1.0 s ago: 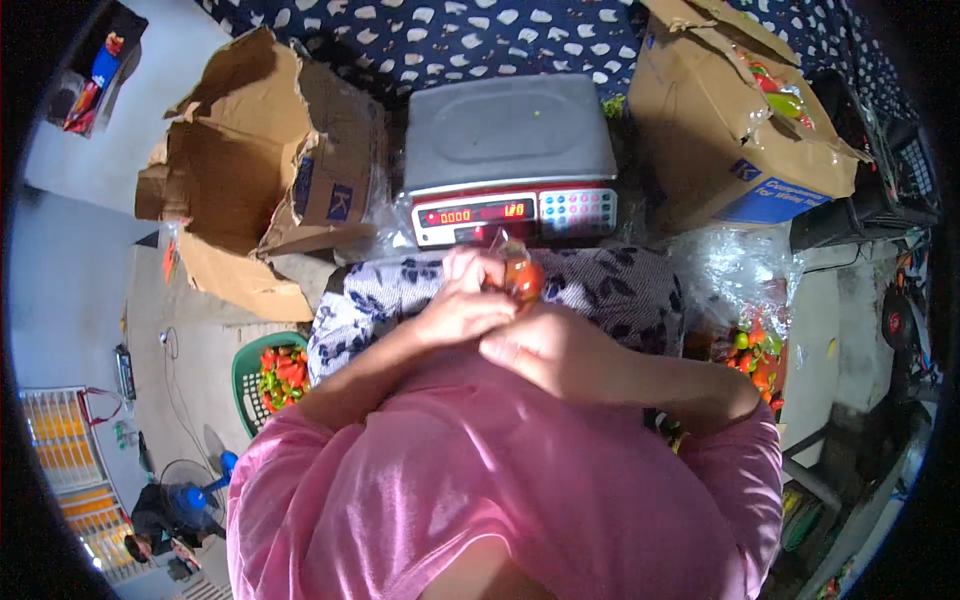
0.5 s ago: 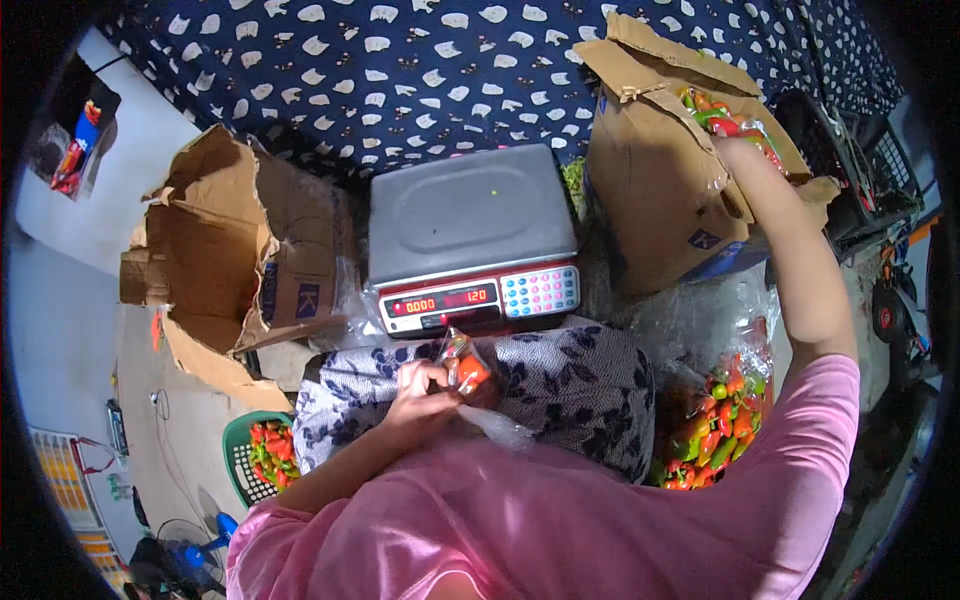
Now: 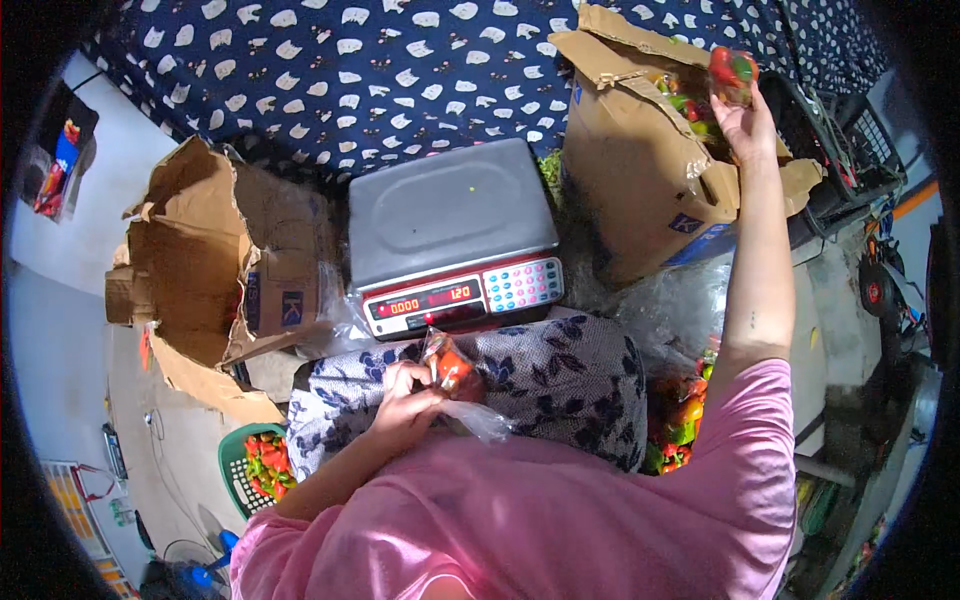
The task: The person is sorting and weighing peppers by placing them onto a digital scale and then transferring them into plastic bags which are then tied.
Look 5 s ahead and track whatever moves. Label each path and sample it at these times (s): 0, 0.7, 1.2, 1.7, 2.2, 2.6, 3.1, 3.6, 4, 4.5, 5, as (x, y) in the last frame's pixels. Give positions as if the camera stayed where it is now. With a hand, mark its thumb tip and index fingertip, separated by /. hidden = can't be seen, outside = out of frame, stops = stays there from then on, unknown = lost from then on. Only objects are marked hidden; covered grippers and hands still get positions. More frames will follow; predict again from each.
clear bag of red, orange and green peppers: (454, 372) (421, 279) (422, 239) (442, 235) (393, 195) (393, 198) (393, 208) (389, 215) (385, 216) (390, 180) (438, 140)
red-handled knife: hidden hidden (449, 332) (443, 336) (494, 254) (389, 217) (393, 233) (412, 229) hidden hidden hidden
clear plastic bag offcut: hidden hidden hidden hidden hidden hidden hidden hidden hidden (368, 413) (576, 379)
left hand: (442, 410)/(440, 404) (380, 279)/(391, 275) (390, 241)/(400, 256) (412, 237)/(410, 234) (416, 211)/(422, 218) (386, 237)/(383, 241) (392, 248)/(392, 256) (380, 245)/(389, 253) (356, 261)/(369, 268) (361, 427)/(364, 414) (534, 406)/(552, 356)
right hand: (745, 81)/(729, 73) (751, 66)/(766, 58) (478, 336)/(484, 332) (463, 334)/(465, 330) (515, 252)/(504, 238) (407, 232)/(404, 217) (407, 246)/(415, 242) (396, 247)/(408, 246) (406, 266)/(414, 259) (406, 205)/(406, 159) (452, 152)/(468, 122)

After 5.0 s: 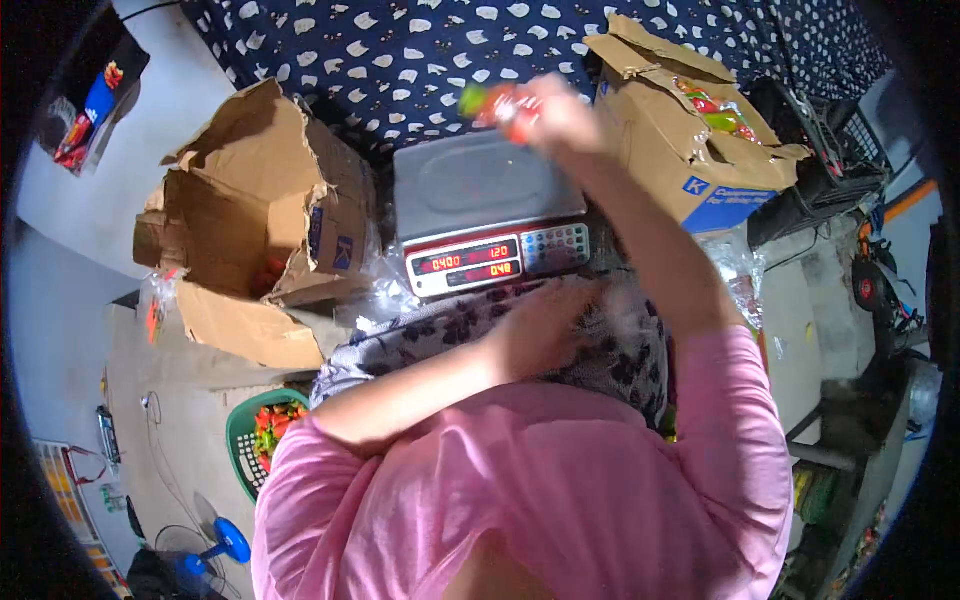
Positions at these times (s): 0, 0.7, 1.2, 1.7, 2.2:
red-handled knife: hidden (535, 309) (474, 354) stops
torn, nearly empty cardboard box: (262, 222) (262, 222) (262, 222) (280, 298) (304, 260)
left hand: (583, 337)/(600, 288) (384, 361)/(380, 328) (345, 322)/(342, 305) (374, 359)/(366, 328) (308, 275)/(290, 271)
right hand: (515, 118)/(528, 96) (542, 320)/(537, 303) (501, 359)/(480, 330) (313, 261)/(324, 195) (359, 224)/(361, 189)

